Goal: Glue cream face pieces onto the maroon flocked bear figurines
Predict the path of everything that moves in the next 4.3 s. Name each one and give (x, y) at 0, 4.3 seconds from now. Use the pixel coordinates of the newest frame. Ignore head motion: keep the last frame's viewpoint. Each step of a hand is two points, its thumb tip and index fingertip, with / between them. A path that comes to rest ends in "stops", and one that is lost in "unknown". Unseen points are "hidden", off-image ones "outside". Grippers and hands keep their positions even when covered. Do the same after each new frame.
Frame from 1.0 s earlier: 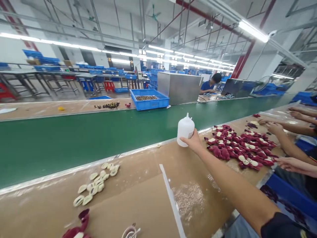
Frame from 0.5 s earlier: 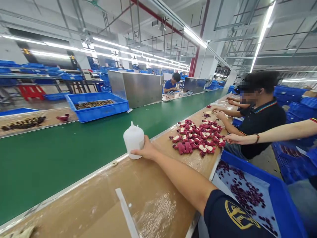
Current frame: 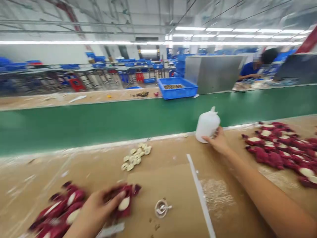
white plastic glue bottle: (208, 126) (197, 136)
maroon flocked bear figurine: (123, 201) outside
cotton swab: (165, 209) outside
left hand: (131, 193)/(127, 188) outside
right hand: (208, 130)/(212, 126) (172, 234)/outside

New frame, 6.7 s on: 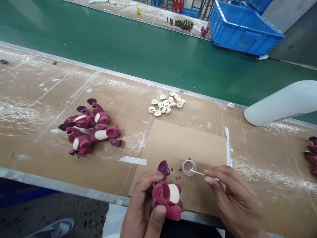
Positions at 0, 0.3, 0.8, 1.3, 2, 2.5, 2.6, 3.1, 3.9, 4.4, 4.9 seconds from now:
maroon flocked bear figurine: (168, 196) (170, 196) (173, 196) (180, 204) (181, 205) (167, 215) (165, 217) (174, 213) (177, 213) (178, 222) hidden
cotton swab: (202, 174) (203, 174) (204, 170) (191, 196) (188, 214) (203, 174) (200, 171) (201, 170) (205, 205) (201, 205) (200, 213)
right hand: (208, 177)/(205, 176) (208, 176)/(205, 175) (211, 172)/(208, 173) (198, 200)/(195, 197) (207, 234)/(197, 224) (211, 177)/(207, 177) (205, 173)/(202, 173) (204, 167)/(201, 169) (209, 196)/(208, 196) (204, 197)/(202, 197) (208, 208)/(203, 205)

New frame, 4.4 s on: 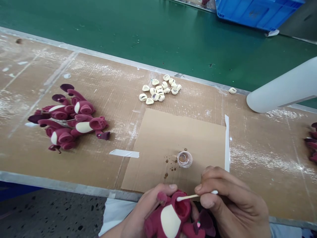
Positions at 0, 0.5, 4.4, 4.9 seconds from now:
maroon flocked bear figurine: (171, 218) hidden hidden (142, 226)
cotton swab: (197, 196) (196, 206) (191, 172) (191, 172)
cream face piece: hidden hidden (187, 116) (187, 140)
right hand: (199, 196)/(196, 195) (203, 209)/(198, 204) (181, 111)/(183, 119) (191, 140)/(182, 136)

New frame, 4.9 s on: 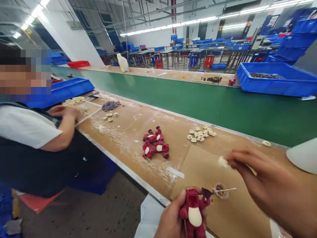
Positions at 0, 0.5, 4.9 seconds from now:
maroon flocked bear figurine: (194, 213) (212, 224) (233, 231)
cream face piece: (223, 162) (212, 209) (223, 225)
left hand: (188, 185)/(200, 191) (200, 196)/(213, 195) (216, 213)/(215, 203)
right hand: (226, 162)/(220, 160) (227, 214)/(214, 206) (219, 232)/(233, 200)

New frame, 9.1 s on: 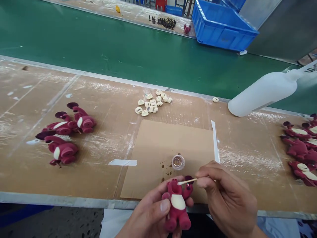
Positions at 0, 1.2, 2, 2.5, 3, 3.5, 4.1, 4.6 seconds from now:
maroon flocked bear figurine: (177, 203) (182, 227) (165, 210) (157, 202) (159, 193) (160, 195) (160, 195) (156, 217)
cotton swab: (191, 180) (193, 200) (196, 194) (184, 165) (188, 166) (170, 192) (169, 200) (190, 166)
left hand: (171, 196)/(187, 180) (175, 227)/(188, 191) unknown
right hand: (199, 176)/(196, 181) (202, 197)/(199, 201) (204, 198)/(204, 197) (187, 167)/(186, 166) (191, 167)/(192, 168) (174, 199)/(175, 201) (175, 203)/(176, 213) (196, 163)/(195, 166)

